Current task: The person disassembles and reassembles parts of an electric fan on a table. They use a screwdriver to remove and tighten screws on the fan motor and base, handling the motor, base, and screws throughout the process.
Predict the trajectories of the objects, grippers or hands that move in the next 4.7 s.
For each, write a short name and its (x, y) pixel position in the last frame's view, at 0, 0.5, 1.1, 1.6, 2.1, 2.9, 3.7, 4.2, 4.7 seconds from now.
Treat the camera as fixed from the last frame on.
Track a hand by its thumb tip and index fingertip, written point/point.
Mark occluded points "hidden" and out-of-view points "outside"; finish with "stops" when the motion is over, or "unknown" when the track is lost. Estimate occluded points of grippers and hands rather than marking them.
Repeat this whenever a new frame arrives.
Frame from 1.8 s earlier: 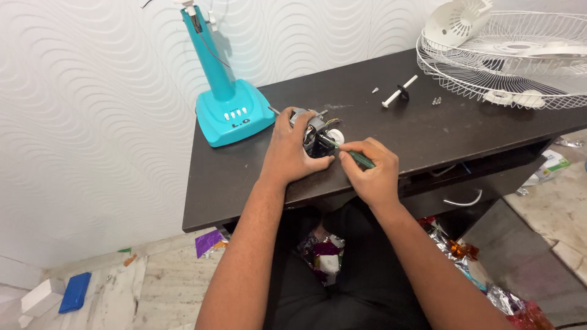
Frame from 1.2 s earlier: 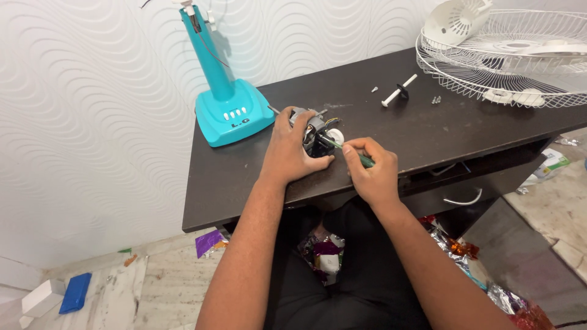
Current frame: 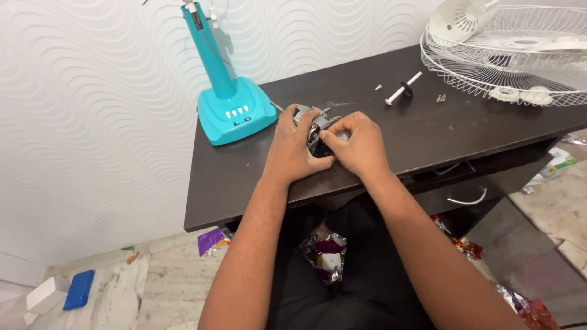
small metal screw: hidden hidden hidden hidden (376, 145) (378, 143) (382, 140) (428, 126) (428, 127)
right hand: (323, 136)/(331, 134) (329, 139)/(338, 137) (331, 134)/(335, 133) (331, 136)/(337, 137) (376, 146)/(383, 148) (385, 148)/(387, 148) (373, 159)/(378, 138) (410, 151)/(423, 126) (401, 153)/(414, 135)

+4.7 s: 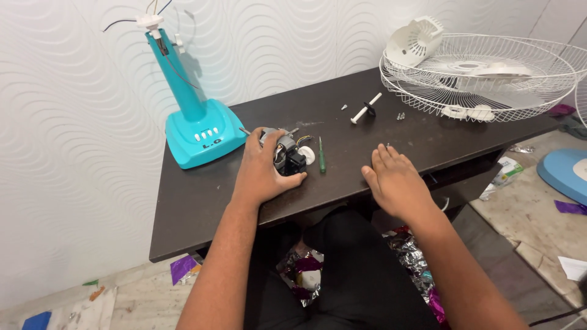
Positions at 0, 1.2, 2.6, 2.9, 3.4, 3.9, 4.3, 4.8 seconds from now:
grey metal fan motor with black gearbox and white disc: (284, 151) (279, 152) (289, 144) (287, 142) (274, 148) (266, 149) (261, 143) (259, 142)
green-handled screwdriver: (322, 157) (322, 157) (322, 157) (322, 157) (322, 157) (322, 157) (303, 152) (313, 152)
small metal screw: (388, 144) (396, 116) hidden hidden hidden hidden hidden hidden
left hand: (301, 177)/(282, 131) (299, 174)/(274, 132) (304, 172)/(282, 125) (301, 170)/(281, 121) (289, 175)/(267, 131) (275, 177)/(258, 134) (242, 170)/(236, 141) (246, 169)/(239, 142)
right hand: (366, 169)/(377, 152) (376, 141)/(391, 121) (377, 150)/(390, 134) (375, 156)/(390, 139) (365, 152)/(375, 135) (337, 159)/(344, 143) (306, 150)/(309, 144) (309, 155)/(310, 142)

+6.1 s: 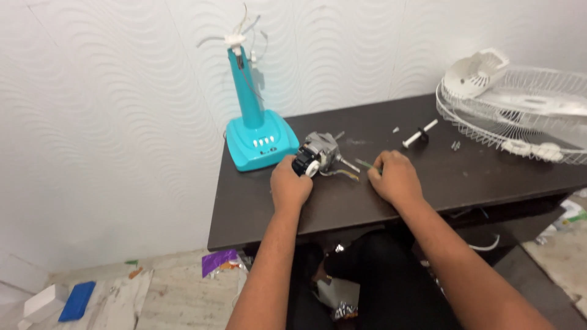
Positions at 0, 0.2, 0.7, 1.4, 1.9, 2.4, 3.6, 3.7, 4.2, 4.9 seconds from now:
grey metal fan motor with black gearbox and white disc: (318, 152) (321, 152) (319, 150) (320, 153) (327, 159) (327, 169) (327, 166) (326, 166) (326, 167) (330, 170)
green-handled screwdriver: (372, 168) (376, 161) (380, 162) (377, 167) (393, 164) (340, 214) (343, 202) (342, 202) (335, 200) (339, 208)
left hand: (301, 176)/(299, 162) (306, 173)/(304, 161) (314, 174)/(304, 161) (323, 178)/(296, 152) (321, 175)/(304, 156) (307, 182)/(306, 165) (311, 188)/(310, 173) (311, 188)/(310, 174) (312, 187)/(313, 178) (316, 198)/(318, 186)
right hand: (372, 169)/(378, 168) (375, 164)/(382, 159) (374, 163)/(379, 157) (373, 167)/(378, 159) (390, 161)/(394, 159) (334, 210)/(339, 203) (340, 196)/(332, 199) (337, 199)/(330, 198) (334, 205)/(331, 190) (340, 209)/(329, 205)

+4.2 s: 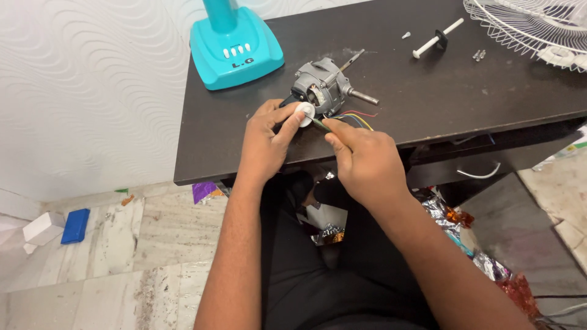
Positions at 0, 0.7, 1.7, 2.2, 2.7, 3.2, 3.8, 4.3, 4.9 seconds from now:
green-handled screwdriver: (329, 129) (335, 141) (335, 137) (332, 133) (327, 127) (330, 129) (340, 136) (331, 130) (334, 134)
left hand: (302, 114)/(304, 103) (306, 128)/(309, 113) (307, 123)/(308, 111) (308, 123)/(309, 112) (303, 121)/(306, 109) (305, 123)/(308, 110) (306, 125)/(307, 111) (304, 124)/(305, 109) (306, 129)/(305, 115)
right hand: (329, 135)/(325, 117) (337, 141)/(323, 137) (336, 132)/(327, 136) (331, 136)/(339, 145) (327, 132)/(336, 128) (331, 132)/(331, 125) (335, 136)/(330, 126) (334, 136)/(325, 121) (338, 130)/(328, 131)

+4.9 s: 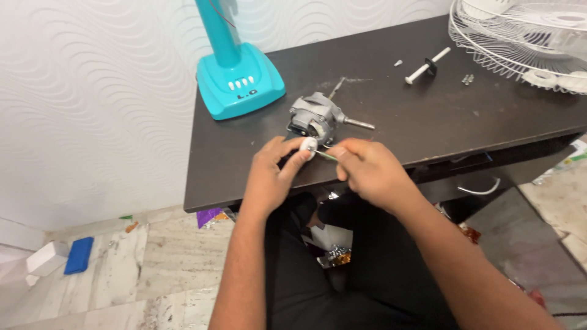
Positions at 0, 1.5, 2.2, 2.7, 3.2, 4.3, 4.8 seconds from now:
green-handled screwdriver: (334, 159) (336, 164) (334, 166) (339, 170) (332, 164) stops
left hand: (307, 154)/(306, 142) (312, 163)/(308, 140) (311, 166)/(308, 143) stops
right hand: (337, 155)/(328, 156) (339, 168)/(329, 166) (337, 169)/(323, 161) (330, 168)/(327, 155) (334, 164)/(334, 177) (332, 168)/(327, 173) (328, 168)/(329, 163)

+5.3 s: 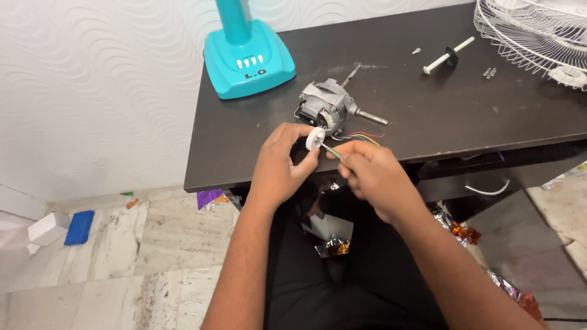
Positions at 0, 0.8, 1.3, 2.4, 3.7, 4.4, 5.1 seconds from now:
left hand: (316, 150)/(312, 132) (318, 157)/(324, 123) (317, 154)/(321, 119) (316, 156)/(323, 121) (313, 155)/(321, 118) (313, 148)/(317, 117) (319, 156)/(312, 123)
right hand: (343, 158)/(331, 161) (348, 159)/(329, 161) (342, 155)/(334, 155) (339, 160)/(347, 162) (333, 160)/(343, 153) (329, 162)/(337, 150) (336, 164)/(341, 150)

